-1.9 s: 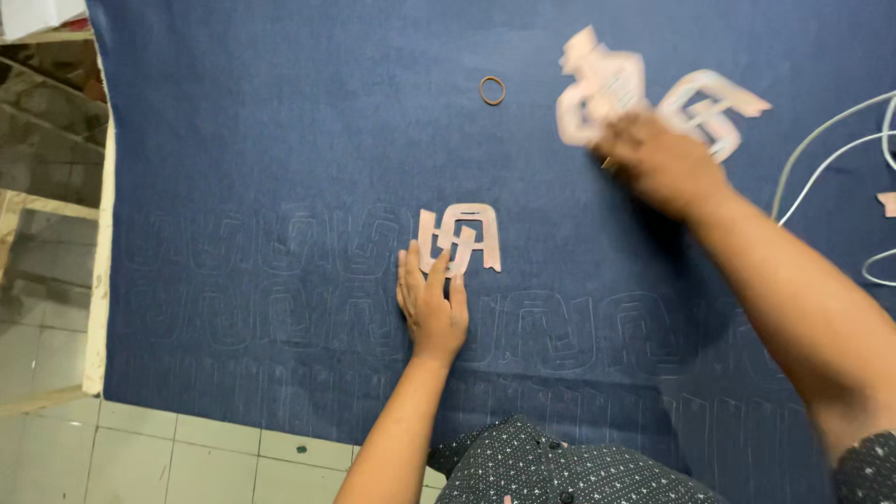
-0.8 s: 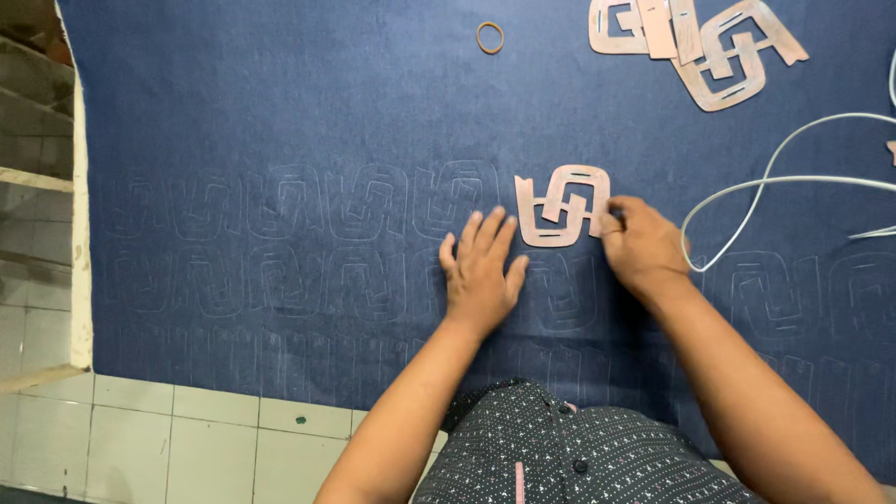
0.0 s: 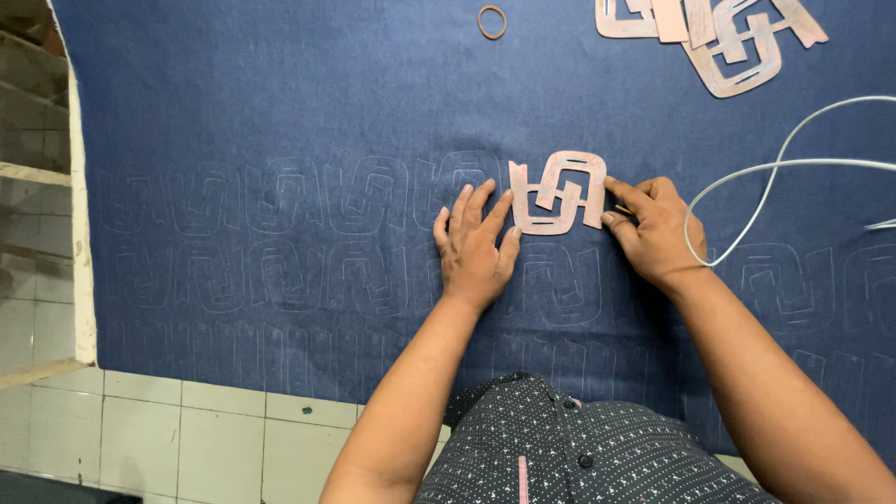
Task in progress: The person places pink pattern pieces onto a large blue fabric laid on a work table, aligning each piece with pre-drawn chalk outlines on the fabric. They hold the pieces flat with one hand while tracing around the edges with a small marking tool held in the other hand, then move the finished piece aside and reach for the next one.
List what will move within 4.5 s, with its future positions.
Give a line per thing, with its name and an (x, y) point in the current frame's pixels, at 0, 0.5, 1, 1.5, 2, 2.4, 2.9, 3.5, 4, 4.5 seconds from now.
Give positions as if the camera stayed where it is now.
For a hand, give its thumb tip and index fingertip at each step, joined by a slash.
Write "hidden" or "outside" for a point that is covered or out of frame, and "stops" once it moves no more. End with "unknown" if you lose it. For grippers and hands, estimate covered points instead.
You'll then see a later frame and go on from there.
pink interlocking S-shaped pattern piece: (557, 193) (551, 194) (547, 198) (550, 195) (532, 213) (485, 224) stops
left hand: (516, 234)/(506, 195) (513, 235)/(503, 196) (511, 237)/(502, 199) (513, 234)/(504, 197) (510, 252)/(509, 224) (529, 255)/(511, 243) (513, 252)/(502, 233) (490, 244)/(488, 227) (489, 245)/(483, 237) (488, 248)/(484, 237)

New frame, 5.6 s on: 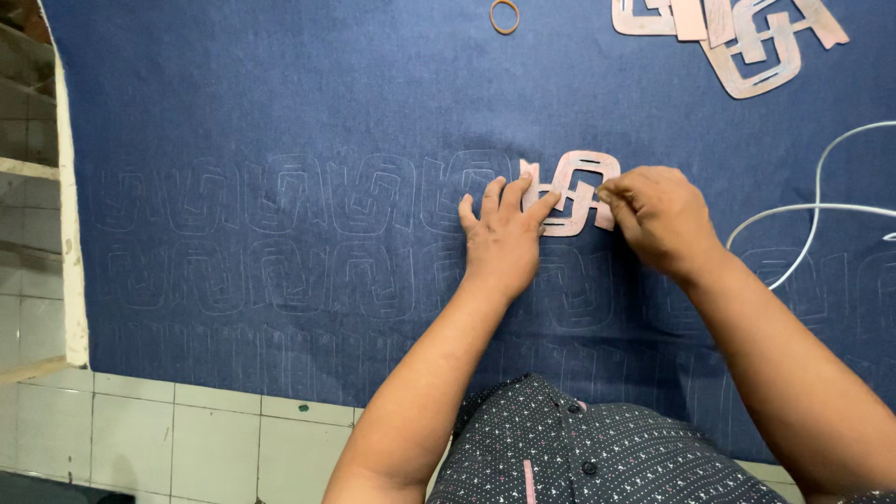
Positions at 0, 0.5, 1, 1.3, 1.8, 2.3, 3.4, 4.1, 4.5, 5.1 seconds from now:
left hand: (537, 231)/(554, 194) (535, 231)/(531, 200) (531, 245)/(527, 200) (535, 229)/(527, 203) (535, 228)/(530, 204) (545, 227)/(560, 194) (545, 236)/(575, 205) (537, 228)/(558, 204) (533, 225)/(549, 209) (536, 232)/(549, 183)
right hand: (606, 198)/(606, 194) (593, 227)/(595, 220) (533, 234)/(532, 227) (557, 195)/(560, 190) (551, 183)/(557, 183) (568, 151)/(571, 149) (604, 233)/(606, 227) (605, 185)/(610, 183) (573, 173)/(576, 168) (575, 222)/(573, 215)

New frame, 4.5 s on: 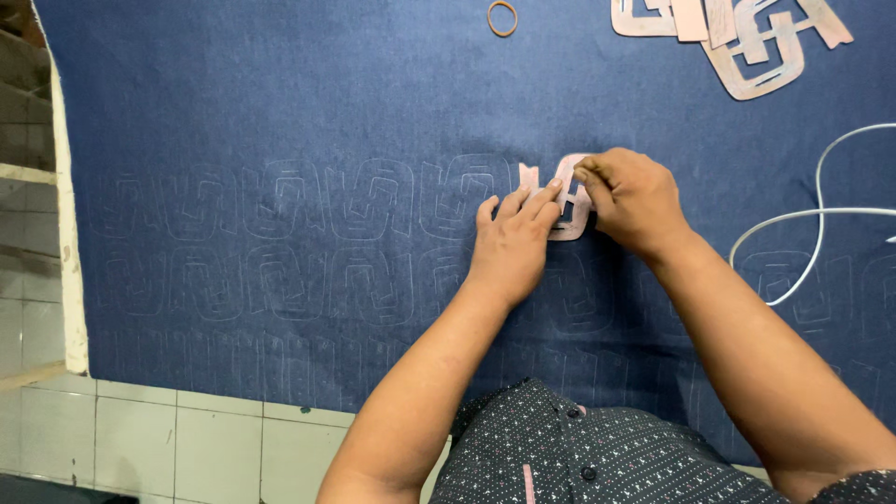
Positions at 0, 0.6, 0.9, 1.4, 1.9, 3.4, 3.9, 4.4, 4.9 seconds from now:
pink interlocking S-shaped pattern piece: (567, 197) (567, 197) (567, 197) (567, 197) (567, 197) (705, 200) (715, 203) stops
left hand: (539, 227)/(555, 210) (542, 234)/(554, 184) (540, 235)/(553, 183) (542, 235)/(554, 185) (542, 229)/(566, 198) (639, 248)/(632, 206) (645, 242)/(645, 197) (650, 238)/(647, 198) (652, 239)/(648, 199)
right hand: (580, 173)/(582, 168) (582, 223)/(580, 216) (568, 223)/(566, 214) (564, 238)/(562, 230) (615, 166)/(615, 162) (738, 228)/(761, 199) (747, 250)/(756, 221) stops

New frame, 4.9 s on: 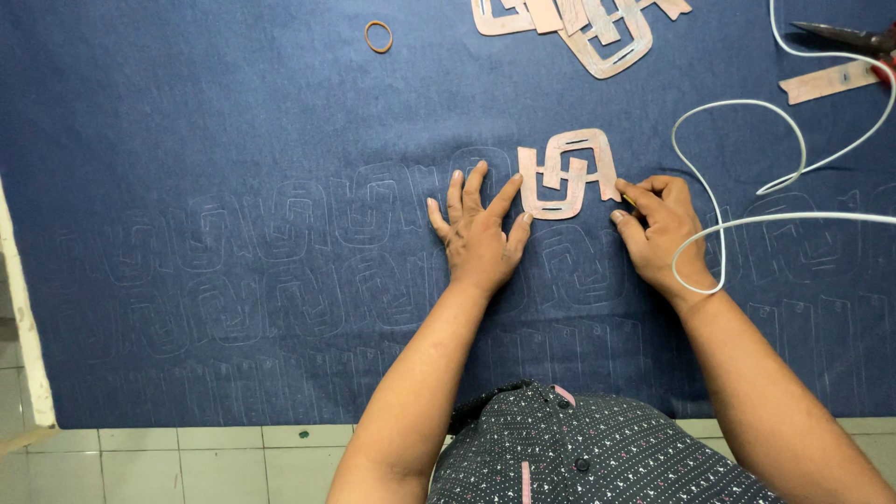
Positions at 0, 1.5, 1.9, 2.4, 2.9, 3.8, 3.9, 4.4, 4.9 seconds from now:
left hand: (528, 219)/(519, 181) (542, 213)/(535, 209) (519, 203)/(522, 194) (524, 206)/(524, 185) (527, 207)/(524, 186) (520, 200)/(541, 170) (524, 197)/(542, 170) (529, 206)/(526, 169) (526, 223)/(523, 177)
right hand: (616, 217)/(620, 187) (513, 137)/(514, 136) (525, 140)/(528, 137) (548, 164)/(549, 159) (564, 167)/(568, 166) (590, 146)/(594, 142) (592, 150)/(596, 147) (594, 179)/(594, 174) (540, 213)/(540, 207)

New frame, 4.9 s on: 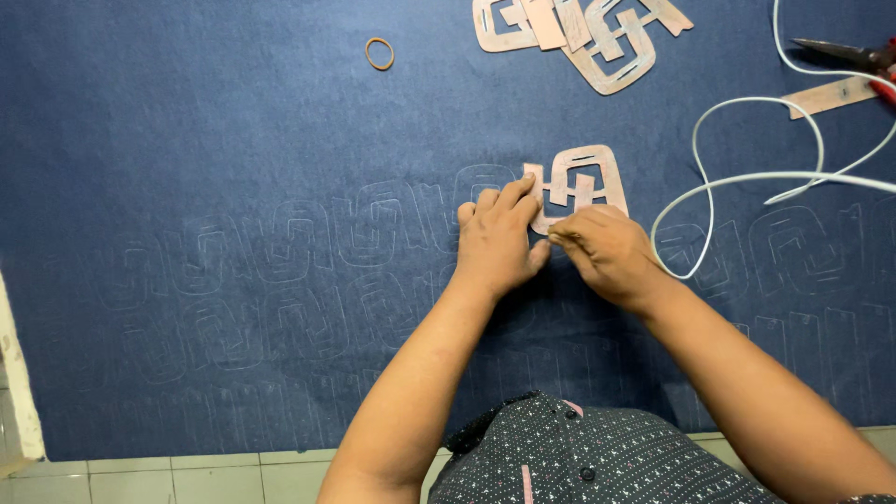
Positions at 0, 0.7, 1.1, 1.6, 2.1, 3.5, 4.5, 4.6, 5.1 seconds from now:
left hand: (541, 247)/(537, 202) (546, 228)/(537, 200) (543, 215)/(544, 199) (557, 216)/(567, 191) (572, 223)/(594, 199) (557, 223)/(572, 203) (551, 222)/(561, 171) stops
right hand: (558, 239)/(557, 234) (560, 193)/(563, 188) (561, 169)/(562, 165) (611, 141)/(611, 138) (649, 218)/(651, 211) (605, 154)/(608, 151) (592, 211)/(590, 204) (586, 212)/(583, 204) (574, 227)/(573, 220)

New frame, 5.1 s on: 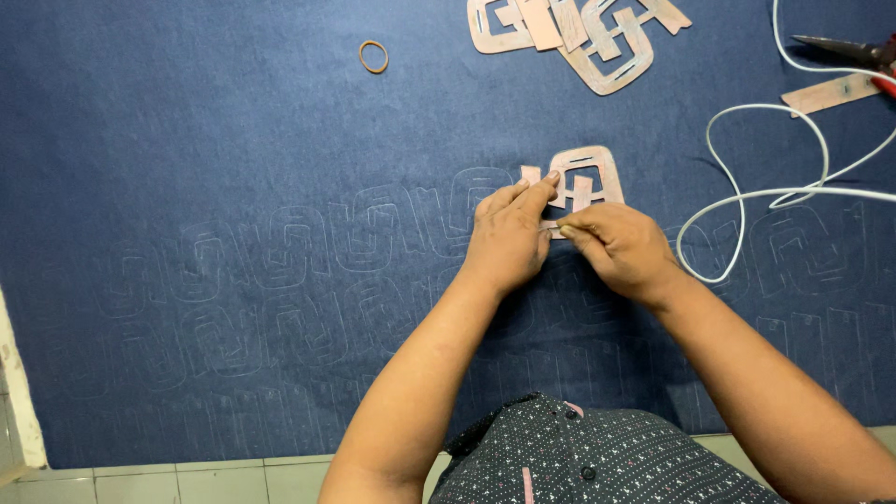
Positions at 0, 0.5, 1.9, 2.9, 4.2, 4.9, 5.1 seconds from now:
pink interlocking S-shaped pattern piece: (571, 192) (571, 192) (571, 192) (571, 192) (676, 178) (671, 174) (670, 173)
left hand: (545, 228)/(553, 174) (545, 230)/(564, 191) (548, 308)/(523, 272) (569, 260)/(536, 233) (662, 224)/(645, 192) stops
right hand: (570, 233)/(568, 225) (613, 161)/(611, 159) (705, 266)/(720, 233) outside (740, 208)/(743, 159) (741, 202)/(743, 159) (740, 201)/(742, 158)

